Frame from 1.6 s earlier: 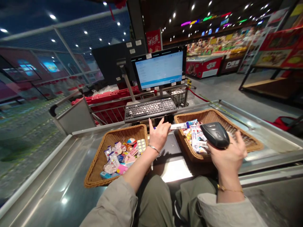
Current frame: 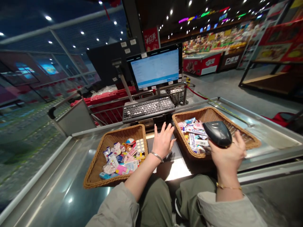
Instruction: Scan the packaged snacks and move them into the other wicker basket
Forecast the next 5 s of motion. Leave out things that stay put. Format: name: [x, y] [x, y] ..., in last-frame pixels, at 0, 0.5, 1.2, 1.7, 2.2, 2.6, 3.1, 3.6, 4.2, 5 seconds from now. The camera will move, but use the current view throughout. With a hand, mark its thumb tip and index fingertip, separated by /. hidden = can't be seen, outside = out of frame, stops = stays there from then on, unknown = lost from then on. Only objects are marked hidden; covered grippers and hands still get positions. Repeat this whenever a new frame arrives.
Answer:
black barcode scanner: [218, 134] [188, 133] [165, 135] [165, 137] [166, 137] [167, 137] [166, 137] [166, 138] [165, 138] [159, 144]
small white and red egg-shaped snack: [131, 141] [131, 141] [131, 141] [131, 141] [131, 141] [131, 140] [132, 139] [134, 146] [133, 140] [139, 131]
left hand: [174, 139]/[175, 128] [146, 144]/[146, 133] [134, 146]/[134, 137] [130, 147]/[131, 139] [131, 145]/[131, 142] [132, 142]/[134, 142] [133, 142]/[135, 137] [137, 150]/[135, 144] [131, 142]/[135, 137] [137, 134]/[141, 127]
right hand: [208, 138]/[219, 134] [181, 138]/[191, 130] [163, 141]/[167, 132] [163, 142]/[166, 136] [164, 143]/[167, 137] [164, 143]/[168, 138] [165, 143]/[168, 138] [165, 144]/[168, 139] [165, 144]/[166, 139] [160, 147]/[160, 142]

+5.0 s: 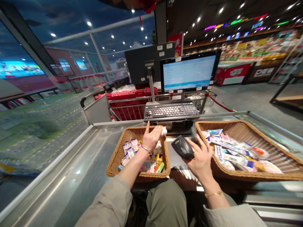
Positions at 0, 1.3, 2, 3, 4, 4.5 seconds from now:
black barcode scanner: [183, 148] [183, 148] [206, 146] [273, 156] [218, 142] [192, 138]
small white and red egg-shaped snack: [163, 131] [169, 131] [185, 130] [228, 134] hidden hidden
left hand: [159, 134]/[164, 127] [169, 135]/[170, 127] [184, 134]/[185, 126] [223, 142]/[231, 134] [182, 144]/[181, 131] [153, 141]/[153, 131]
right hand: [184, 151]/[184, 146] [184, 151]/[185, 147] [206, 150]/[209, 142] [261, 158]/[275, 156] [212, 147]/[221, 140] [191, 144]/[194, 137]

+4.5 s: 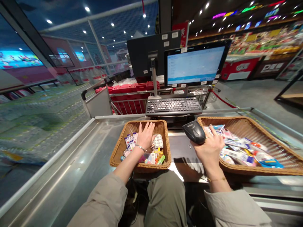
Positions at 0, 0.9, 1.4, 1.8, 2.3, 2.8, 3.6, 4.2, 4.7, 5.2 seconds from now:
black barcode scanner: [194, 132] [191, 135] [190, 136] [192, 136] [191, 136] [189, 137] [187, 139] [187, 139] [190, 139] [212, 138]
small cream and white snack pack: hidden hidden hidden hidden [152, 140] [156, 129] [169, 125] [172, 126] [174, 126] [186, 126]
left hand: [155, 134]/[155, 125] [140, 136]/[139, 134] [144, 135]/[142, 132] [149, 136]/[148, 136] [148, 142]/[149, 139] [150, 129]/[154, 125] [166, 130]/[166, 121] [168, 129]/[169, 121] [171, 130]/[171, 121] [183, 131]/[182, 121]
right hand: [192, 138]/[196, 131] [189, 140]/[192, 137] [189, 141]/[192, 138] [190, 141]/[193, 138] [190, 142]/[192, 138] [189, 143]/[191, 138] [188, 143]/[189, 139] [188, 144]/[188, 139] [192, 143]/[192, 138] [210, 143]/[215, 136]

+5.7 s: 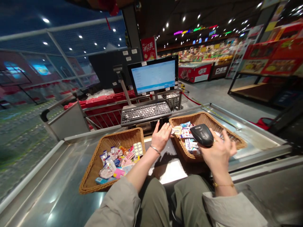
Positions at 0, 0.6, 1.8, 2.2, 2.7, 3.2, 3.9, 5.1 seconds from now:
black barcode scanner: [202, 135] [219, 136] [193, 135] [172, 135] [165, 138] [166, 138] stops
small cream and white snack pack: [177, 131] [189, 131] hidden hidden hidden hidden hidden hidden
left hand: [174, 135]/[172, 126] [184, 132]/[187, 127] [170, 143]/[167, 132] [146, 145]/[144, 136] [132, 150]/[131, 142] [134, 157]/[132, 151] [133, 158]/[131, 151] [123, 148]/[125, 144]
right hand: [200, 140]/[207, 131] [214, 140]/[223, 134] [190, 140]/[196, 132] [170, 140]/[174, 135] [165, 143]/[166, 137] [166, 144]/[168, 141] stops

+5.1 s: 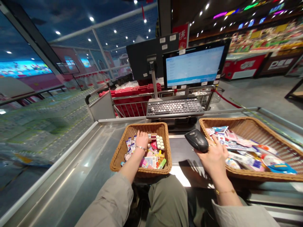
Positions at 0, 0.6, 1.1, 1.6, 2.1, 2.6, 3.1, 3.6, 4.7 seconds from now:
black barcode scanner: [196, 141] [195, 141] [194, 141] [192, 142] [191, 143] [190, 144] [192, 143] [201, 143] [250, 146]
red and white sausage snack pack: [151, 136] [155, 127] [172, 126] [180, 128] [180, 129] [180, 129] [180, 129] [185, 128] [223, 129]
left hand: [146, 138]/[147, 135] [146, 130]/[149, 125] [160, 129]/[164, 123] [168, 130]/[172, 124] [168, 131]/[172, 125] [168, 131]/[172, 125] [168, 131]/[172, 125] [173, 130]/[177, 124] [208, 129]/[212, 122]
right hand: [196, 146]/[198, 140] [196, 147]/[198, 141] [196, 146]/[196, 143] [195, 146]/[196, 144] [196, 148]/[194, 147] [197, 150]/[194, 147] [199, 149]/[195, 143] [206, 148]/[205, 141] [248, 152]/[251, 150]

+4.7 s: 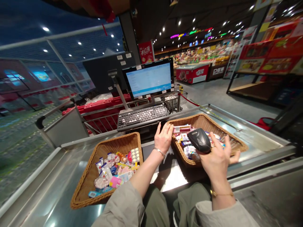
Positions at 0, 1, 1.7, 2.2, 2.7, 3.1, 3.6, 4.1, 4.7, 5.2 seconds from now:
black barcode scanner: [199, 140] [212, 140] [173, 140] [162, 143] [163, 143] [161, 144] [159, 146] [154, 150] [151, 154] [149, 155]
red and white sausage snack pack: [182, 129] [190, 135] stops
yellow candy pack: hidden hidden hidden hidden hidden [135, 168] [128, 149] [132, 141] [139, 140] [140, 140]
left hand: [171, 132]/[173, 125] [183, 137]/[180, 126] [137, 150]/[137, 139] [133, 160]/[136, 153] [134, 164]/[135, 168] [130, 165]/[128, 169] [117, 152]/[121, 151] [119, 147]/[124, 143] [127, 146]/[131, 142] [128, 146]/[132, 142]
right hand: [199, 145]/[201, 142] [207, 144]/[213, 142] [172, 145]/[176, 136] [163, 147]/[164, 143] [163, 148]/[165, 144] [162, 149]/[164, 144] [159, 150]/[161, 146] [159, 153]/[157, 149] [156, 157]/[153, 154] [156, 158]/[153, 155]

